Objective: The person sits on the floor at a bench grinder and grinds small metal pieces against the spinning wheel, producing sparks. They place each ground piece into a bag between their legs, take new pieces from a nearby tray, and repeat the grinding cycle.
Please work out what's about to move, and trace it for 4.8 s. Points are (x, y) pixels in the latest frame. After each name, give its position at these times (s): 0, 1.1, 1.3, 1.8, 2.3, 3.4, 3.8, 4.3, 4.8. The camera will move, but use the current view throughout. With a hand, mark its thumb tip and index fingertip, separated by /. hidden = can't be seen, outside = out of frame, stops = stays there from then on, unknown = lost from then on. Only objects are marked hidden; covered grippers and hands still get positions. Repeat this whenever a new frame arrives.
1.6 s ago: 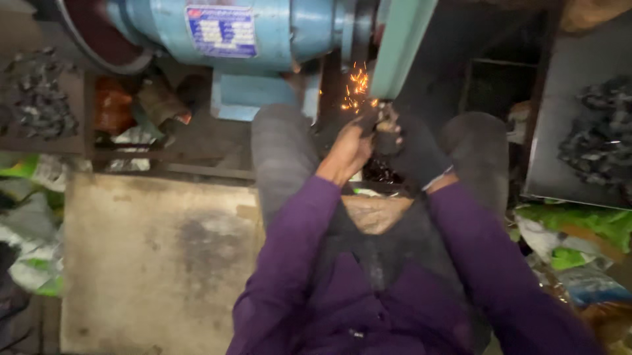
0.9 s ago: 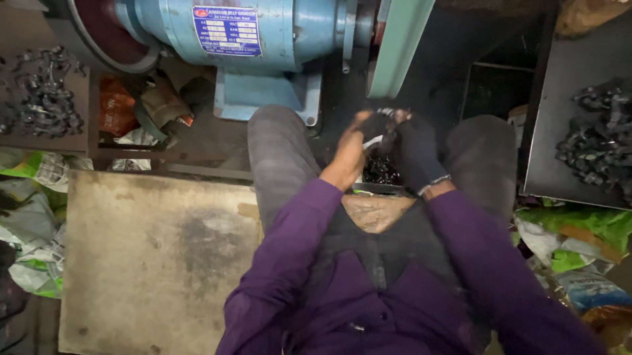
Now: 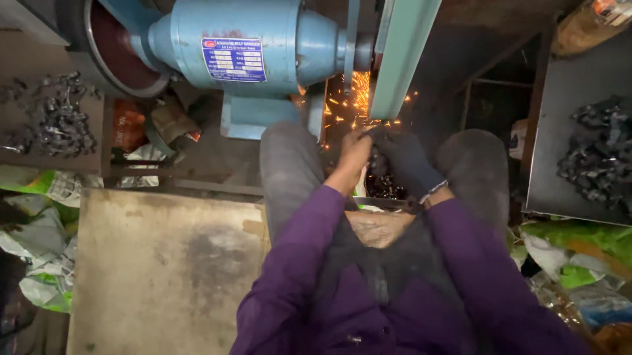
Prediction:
small metal piece: hidden hidden hidden (375, 156) (386, 129) (379, 157) (397, 125) (384, 132) (380, 149)
left hand: (374, 135)/(383, 133) (376, 192)/(387, 172) (389, 177)/(402, 161) (375, 158)/(377, 145) (368, 154)/(379, 137) (370, 150)/(378, 135) (385, 152)/(392, 127) (375, 145)/(384, 132) (362, 147)/(371, 135)
right hand: (379, 138)/(372, 142) (603, 128)/(626, 117) (564, 117)/(581, 102) (389, 168)/(381, 171) (388, 136)/(380, 138) (388, 156)/(383, 150) (407, 124)/(396, 130) (383, 149)/(380, 146) (382, 155)/(388, 146)

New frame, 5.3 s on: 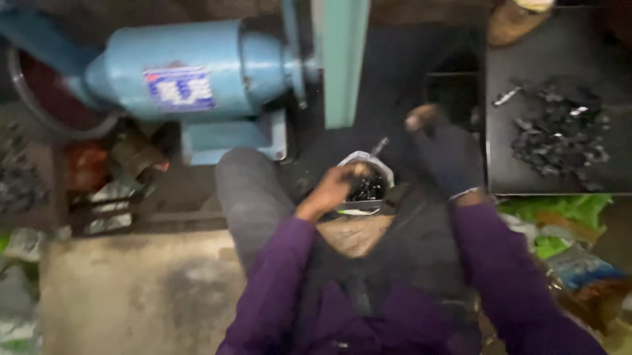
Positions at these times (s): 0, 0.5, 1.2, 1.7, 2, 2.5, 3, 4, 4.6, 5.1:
small metal piece: (507, 96) (435, 112) (344, 133) (345, 140) (346, 131) (339, 170) (351, 132) (346, 146) hidden hidden
left hand: (356, 181)/(370, 174) (352, 174)/(366, 152) (338, 157)/(344, 151) (339, 150)/(345, 136) (334, 147)/(344, 133) (331, 160)/(339, 145) (346, 150)/(351, 132) (337, 156)/(346, 138) (377, 222)/(403, 197) (341, 166)/(349, 152)
right hand: (418, 132)/(428, 126) (427, 114)/(425, 112) (350, 141)/(345, 148) (350, 155)/(345, 155) (350, 136)/(346, 141) (348, 166)/(342, 158) (359, 142)/(358, 147) (357, 131)/(352, 129) (499, 90)/(511, 84) (379, 146)/(375, 137)

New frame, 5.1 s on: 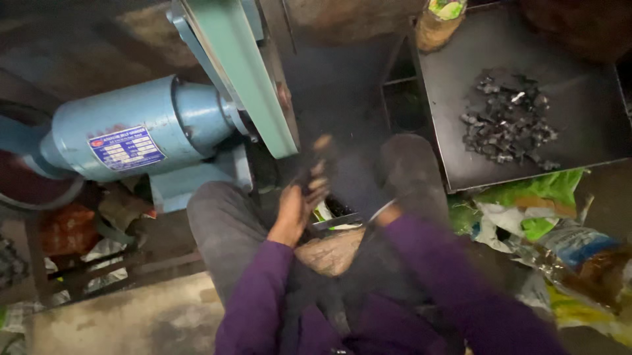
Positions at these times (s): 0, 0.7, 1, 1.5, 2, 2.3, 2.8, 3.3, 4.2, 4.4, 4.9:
small metal piece: hidden (298, 160) (302, 161) (296, 161) (297, 196) (306, 154) (299, 161) (303, 177) hidden hidden hidden
left hand: (305, 188)/(312, 173) (298, 179)/(302, 167) (299, 187)/(297, 169) (290, 172)/(300, 162) (293, 187)/(295, 168) (304, 176)/(307, 157) (298, 177)/(301, 173) (293, 179)/(298, 168) (326, 217)/(326, 191) (320, 221)/(322, 194) (321, 226)/(324, 199)
right hand: (331, 164)/(327, 157) (301, 167)/(297, 171) (301, 173)/(296, 170) (302, 162)/(299, 169) (298, 189)/(294, 185) (314, 155)/(309, 161) (303, 182)/(302, 181) (300, 188)/(299, 182) (445, 4)/(443, 10) (458, 6)/(456, 9) (473, 88)/(479, 85)

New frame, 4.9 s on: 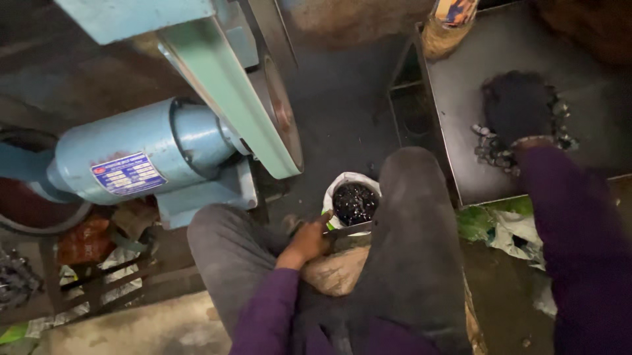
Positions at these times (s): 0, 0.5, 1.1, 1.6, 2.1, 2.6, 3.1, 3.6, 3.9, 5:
small metal piece: hidden (323, 193) (304, 181) (312, 187) (302, 178) (305, 179) (306, 182) (301, 196) (303, 190) hidden
left hand: (328, 240)/(331, 211) (315, 202)/(316, 186) (300, 196)/(306, 184) (304, 192)/(306, 177) (296, 187)/(306, 182) (304, 198)/(303, 177) (303, 200)/(306, 180) (294, 188)/(303, 183) (298, 192)/(304, 179) (349, 256)/(371, 229)
right hand: (486, 96)/(493, 92) (334, 188)/(334, 181) (304, 190)/(302, 195) (307, 196)/(307, 192) (304, 187)/(304, 193) (309, 184)/(304, 185) (304, 199)/(306, 203) (298, 204)/(301, 205) (308, 184)/(307, 183) (495, 49)/(504, 40)

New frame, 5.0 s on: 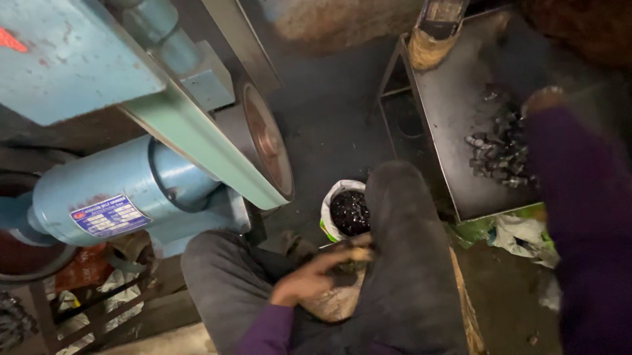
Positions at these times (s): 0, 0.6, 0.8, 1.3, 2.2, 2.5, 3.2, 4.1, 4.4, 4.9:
small metal piece: hidden hidden (294, 224) (292, 210) (289, 207) (293, 211) (294, 200) (302, 213) (313, 196) hidden
left hand: (346, 285)/(367, 255) (293, 225)/(303, 213) (287, 229)/(284, 216) (290, 225)/(290, 213) (286, 217)/(294, 202) (292, 222)/(295, 206) (298, 222)/(300, 199) (290, 215)/(295, 202) (306, 224)/(315, 209) (340, 266)/(358, 236)
right hand: (484, 60)/(493, 50) (311, 231)/(302, 219) (303, 234)/(297, 220) (300, 225)/(295, 229) (296, 207)/(296, 214) (297, 228)/(298, 228) (307, 209)/(305, 211) (297, 221)/(297, 213) (315, 196)/(313, 198) (463, 146)/(461, 129)

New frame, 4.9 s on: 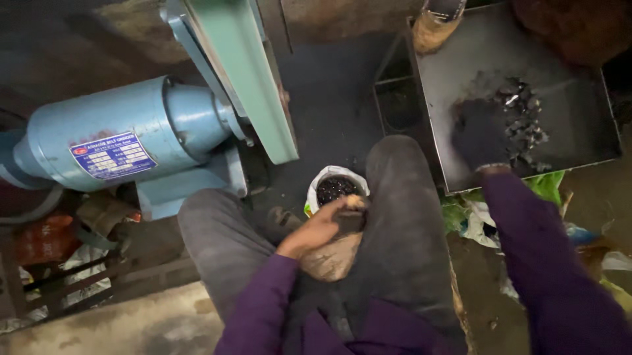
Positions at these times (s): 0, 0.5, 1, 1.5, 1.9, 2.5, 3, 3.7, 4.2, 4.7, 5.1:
small metal piece: hidden (297, 199) (301, 169) (307, 163) (301, 164) (301, 198) (301, 160) (304, 184) (315, 156) hidden hidden
left hand: (337, 228)/(355, 201) (288, 189)/(290, 179) (297, 194)/(296, 176) (300, 186)/(298, 165) (293, 179)/(298, 164) (294, 186)/(298, 174) (300, 179)/(305, 161) (293, 175)/(301, 169) (307, 190)/(311, 167) (320, 222)/(324, 193) (319, 232)/(326, 198)
right hand: (459, 118)/(458, 103) (307, 200)/(311, 190) (305, 189)/(300, 193) (308, 180)/(303, 173) (308, 168)/(303, 174) (308, 191)/(302, 186) (313, 170)/(308, 171) (302, 189)/(301, 189) (323, 149)/(319, 155) (419, 87)/(424, 81) outside

